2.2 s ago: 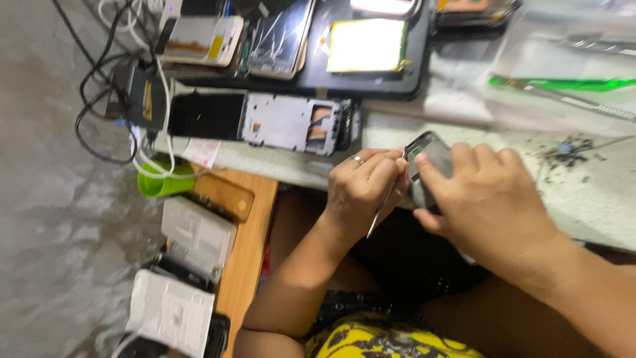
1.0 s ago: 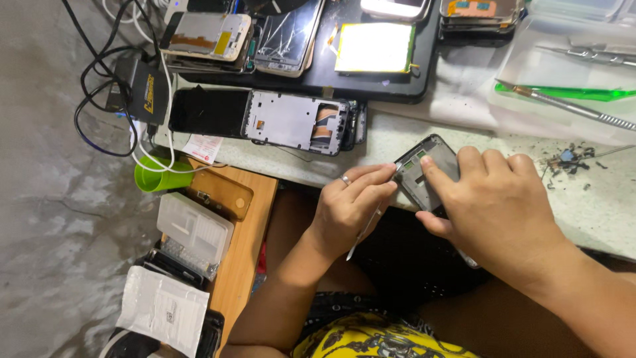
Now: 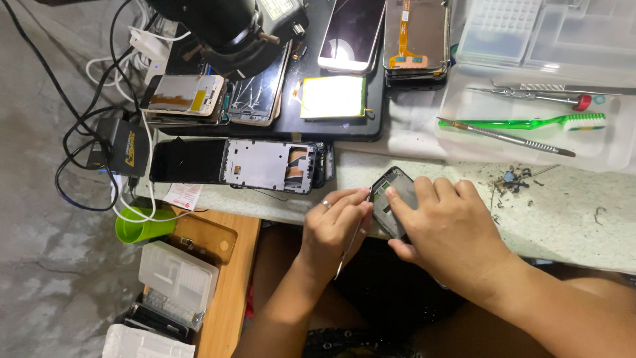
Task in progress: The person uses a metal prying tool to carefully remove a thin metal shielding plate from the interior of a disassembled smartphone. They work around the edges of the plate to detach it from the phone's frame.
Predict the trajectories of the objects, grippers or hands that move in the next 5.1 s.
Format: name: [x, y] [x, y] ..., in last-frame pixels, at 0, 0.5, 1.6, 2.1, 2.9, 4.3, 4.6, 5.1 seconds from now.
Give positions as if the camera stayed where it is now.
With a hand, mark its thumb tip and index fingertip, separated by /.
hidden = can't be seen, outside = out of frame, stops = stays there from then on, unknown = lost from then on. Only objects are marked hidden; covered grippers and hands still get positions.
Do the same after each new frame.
thin metal prying tool: [353, 240] [365, 227] [364, 233] [366, 244] [372, 240] [367, 247] [367, 231] [371, 229]
left hand: [369, 209]/[365, 207] [378, 199]/[370, 205] [381, 198]/[371, 204] [379, 204]/[371, 208] [383, 206]/[377, 204] [375, 215]/[373, 207] [377, 205]/[375, 202] [381, 208]/[384, 199]

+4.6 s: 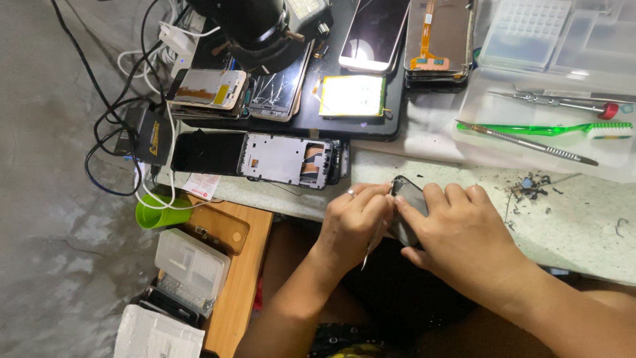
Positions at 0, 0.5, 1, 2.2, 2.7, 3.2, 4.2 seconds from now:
thin metal prying tool: [377, 230] [381, 228] [379, 226] [354, 239] [362, 248] [381, 234] [378, 229]
left hand: [388, 205]/[387, 202] [392, 208]/[396, 199] [393, 204]/[392, 199] [378, 214]/[370, 215] [378, 221]/[377, 215] [390, 211]/[392, 202] [389, 209]/[387, 206]

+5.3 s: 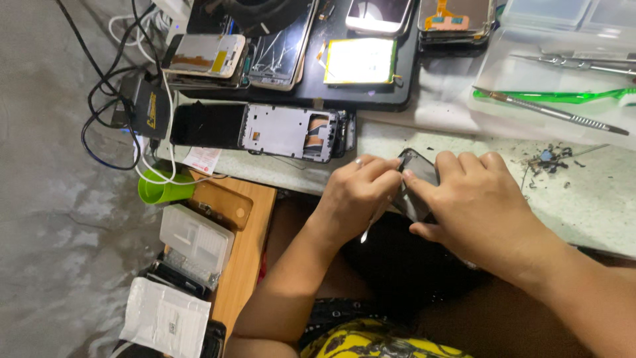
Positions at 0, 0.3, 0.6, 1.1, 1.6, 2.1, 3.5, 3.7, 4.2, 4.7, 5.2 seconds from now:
thin metal prying tool: [381, 207] [367, 204] [376, 206] [393, 206] [384, 216] [377, 219] [382, 219] [383, 204] [376, 222] stops
left hand: [395, 191]/[395, 181] [396, 181]/[386, 181] [397, 170]/[385, 178] [407, 169]/[399, 175] [400, 184]/[393, 183] [389, 192]/[391, 179] [398, 178]/[388, 182] [402, 169]/[390, 177] [392, 184]/[390, 182] stops
right hand: [419, 230]/[409, 175] [419, 229]/[410, 175] [419, 231]/[408, 177] [423, 233]/[415, 180] [420, 231]/[411, 178] [420, 232]/[411, 177] [421, 235]/[411, 178] [421, 235]/[412, 180] [409, 170]/[408, 155] [413, 161]/[408, 157] [409, 166]/[412, 163]

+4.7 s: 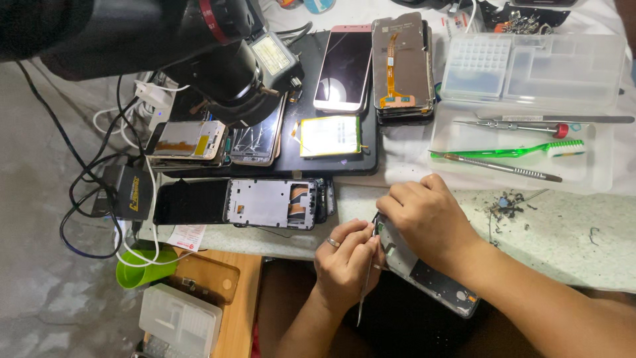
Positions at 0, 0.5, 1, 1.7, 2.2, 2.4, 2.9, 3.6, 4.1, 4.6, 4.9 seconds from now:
thin metal prying tool: [368, 277] [367, 276] [369, 275] [367, 272] [367, 264] [369, 259] [352, 251] [357, 253] [369, 265] [356, 242] [361, 256]
smartphone frame with grey metal plate: [427, 264] [428, 263] [434, 257] [434, 257] [428, 252] [431, 252] [423, 251] [426, 252] [428, 252] [423, 247] [429, 247]
left hand: [377, 238]/[372, 237] [378, 234]/[372, 238] [378, 230]/[372, 239] [378, 231]/[374, 235] [380, 225]/[376, 227] [381, 227]/[379, 224] [380, 225]/[376, 221] [382, 220]/[372, 229] [378, 227]/[375, 231] [384, 216]/[373, 224] [379, 222]/[372, 233]
right hand: [391, 213]/[386, 210] [389, 218]/[391, 215] [436, 197]/[440, 185] [512, 206]/[530, 204] [428, 292]/[415, 251] [431, 293]/[416, 252] [430, 294]/[413, 254] [435, 297]/[419, 257] [425, 291]/[410, 250] [433, 289]/[417, 250] [432, 288]/[418, 249]

